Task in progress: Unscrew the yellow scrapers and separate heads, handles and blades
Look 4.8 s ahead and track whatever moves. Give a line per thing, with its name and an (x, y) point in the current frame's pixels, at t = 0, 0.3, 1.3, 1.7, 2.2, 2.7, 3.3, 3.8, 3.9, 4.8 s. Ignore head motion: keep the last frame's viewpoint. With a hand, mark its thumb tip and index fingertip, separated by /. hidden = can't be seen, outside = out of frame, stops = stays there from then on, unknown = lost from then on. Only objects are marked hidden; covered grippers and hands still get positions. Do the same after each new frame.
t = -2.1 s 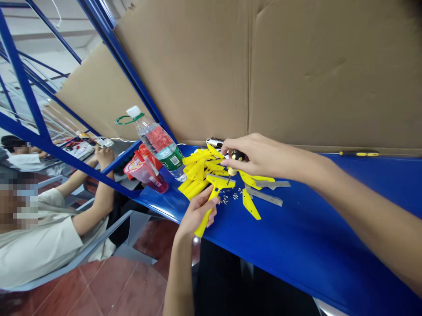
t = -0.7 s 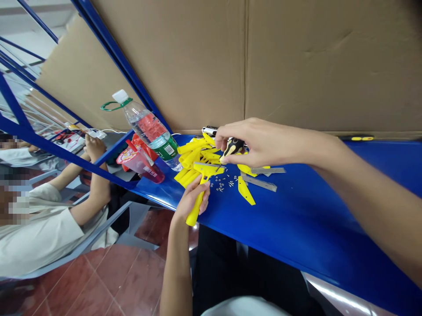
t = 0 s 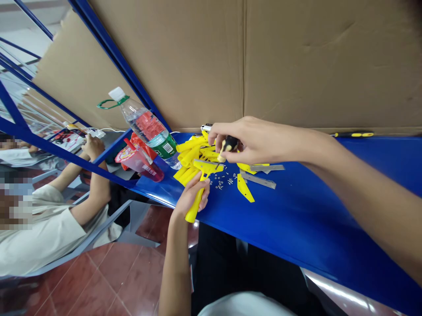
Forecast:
black and yellow screwdriver: (227, 147) (225, 147) (217, 147) (220, 143) (217, 147) (220, 156) (216, 159) (214, 154) stops
left hand: (212, 179)/(205, 182) (212, 179)/(204, 183) (213, 181)/(210, 184) (214, 181)/(211, 185) (214, 181)/(209, 187) (214, 183)/(211, 184) (214, 184)/(216, 183) (215, 184)/(217, 182) (214, 184)/(217, 181) (216, 183)/(215, 184)
right hand: (219, 157)/(213, 148) (219, 156)/(213, 149) (215, 152)/(211, 149) (212, 146)/(214, 147) (210, 150)/(209, 148) (213, 160)/(218, 158) (211, 163)/(213, 160) (211, 159)/(204, 151) (210, 157)/(206, 151) (208, 162)/(204, 156)

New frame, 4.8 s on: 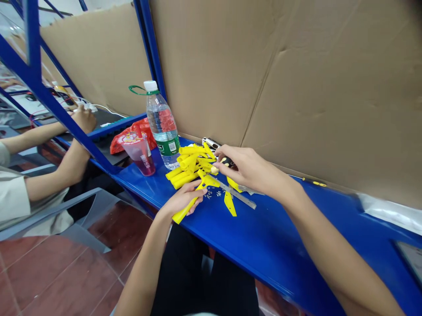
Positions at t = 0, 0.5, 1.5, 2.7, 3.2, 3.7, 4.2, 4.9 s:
black and yellow screwdriver: (222, 164) (225, 164) (237, 160) (231, 159) (238, 165) (236, 164) (233, 160) (232, 161)
yellow scraper: (193, 198) (192, 198) (205, 202) stops
left hand: (210, 189)/(208, 191) (211, 189)/(207, 191) (225, 193)/(215, 193) (223, 190)/(213, 195) stops
right hand: (216, 168)/(213, 163) (219, 167)/(216, 163) (230, 166)/(231, 162) (225, 163)/(223, 156) (228, 169)/(233, 169) (226, 166)/(229, 166) (225, 164)/(226, 159) (225, 163)/(226, 162)

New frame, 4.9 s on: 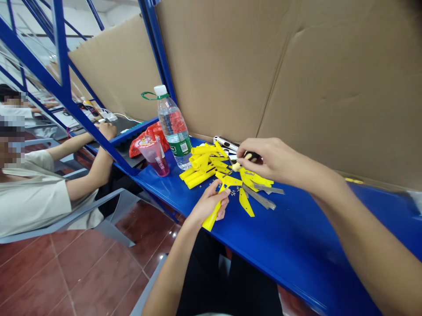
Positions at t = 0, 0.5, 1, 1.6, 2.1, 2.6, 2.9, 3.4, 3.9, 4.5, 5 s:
black and yellow screwdriver: (246, 159) (256, 168) (276, 156) (312, 135) (288, 153) (301, 147) (320, 142) (345, 123) (342, 167) (352, 189) (377, 188)
yellow scraper: (218, 202) (221, 202) (220, 202) (228, 185) (214, 184) (223, 189) (241, 187) (201, 175) stops
left hand: (236, 189)/(225, 187) (236, 188)/(230, 187) (233, 186)/(223, 185) (245, 186)/(251, 178) (223, 186)/(226, 172) (248, 174)/(242, 174) (272, 180)/(264, 176) (222, 142)/(221, 138) (219, 151)/(221, 144) (213, 171)/(215, 166) (196, 192)/(199, 189)
right hand: (238, 161)/(239, 160) (250, 173)/(247, 171) unknown

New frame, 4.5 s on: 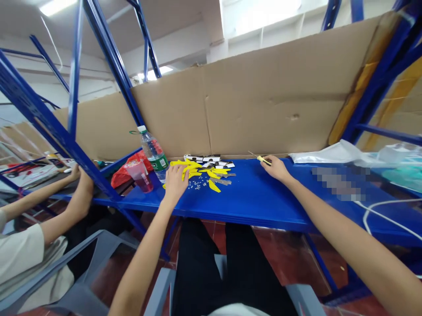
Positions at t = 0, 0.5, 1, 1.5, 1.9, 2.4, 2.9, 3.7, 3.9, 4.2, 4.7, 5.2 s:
black and yellow screwdriver: (264, 160) (269, 154) (266, 157) (266, 158) (264, 158) (259, 167) (258, 166) (256, 165) (256, 166) (257, 167) (258, 168) (259, 170)
yellow scraper handle: hidden hidden hidden hidden hidden hidden hidden (205, 151) (228, 155) (249, 160) (254, 165) (241, 169)
left hand: (187, 171)/(187, 168) (179, 188)/(180, 186) (180, 191)/(183, 190) (180, 192)/(183, 191) (180, 192)/(183, 191) (180, 192)/(183, 191) (189, 167)/(190, 166) (200, 162)/(199, 157) (226, 163)/(225, 162) (244, 171)/(244, 170) (224, 175)/(222, 174) (226, 177)/(223, 177)
right hand: (261, 162)/(261, 160) (261, 156)/(263, 153) (260, 160)/(263, 154) (258, 159)/(264, 154) (257, 161)/(262, 157) (255, 170)/(253, 165) unknown

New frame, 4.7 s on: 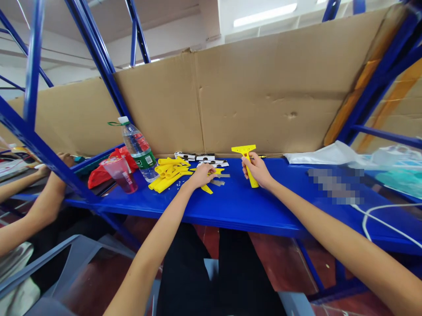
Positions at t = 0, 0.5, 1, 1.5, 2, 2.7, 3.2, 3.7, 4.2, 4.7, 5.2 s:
yellow scraper handle: (249, 165) (235, 169) (237, 174) (238, 175) (238, 176) (238, 183) (239, 174) (239, 180) (238, 181) (238, 183) (242, 179)
grey metal scraper blade: (224, 176) (224, 176) (224, 176) (224, 179) (208, 153) (221, 165) (232, 154) (229, 162) (227, 163) (228, 164) (235, 159)
yellow scraper head plate: hidden hidden hidden hidden hidden hidden hidden hidden (208, 177) (199, 155) (224, 155)
left hand: (217, 175)/(215, 174) (219, 177)/(215, 177) (219, 178)/(220, 178) (219, 179)/(216, 178) (208, 158)/(206, 162) (219, 167)/(214, 169) (198, 160)/(197, 163) (203, 178)/(205, 176) (204, 177)/(207, 177) (203, 160)/(198, 157) (224, 151)/(223, 158)
right hand: (240, 157)/(245, 159) (224, 157)/(230, 162) (225, 160)/(231, 164) (225, 161)/(231, 164) (224, 163)/(228, 164) (218, 166)/(223, 167) (231, 153)/(234, 156) (229, 163)/(229, 165) (226, 164)/(227, 167) (225, 165)/(227, 167) (228, 160)/(231, 162)

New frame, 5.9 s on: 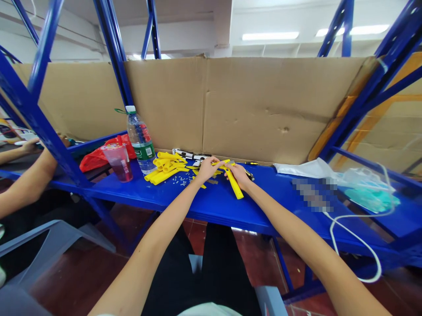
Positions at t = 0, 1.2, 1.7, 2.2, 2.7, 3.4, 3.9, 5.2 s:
yellow scraper head plate: (222, 163) (226, 164) (226, 165) (225, 166) (227, 166) (229, 158) stops

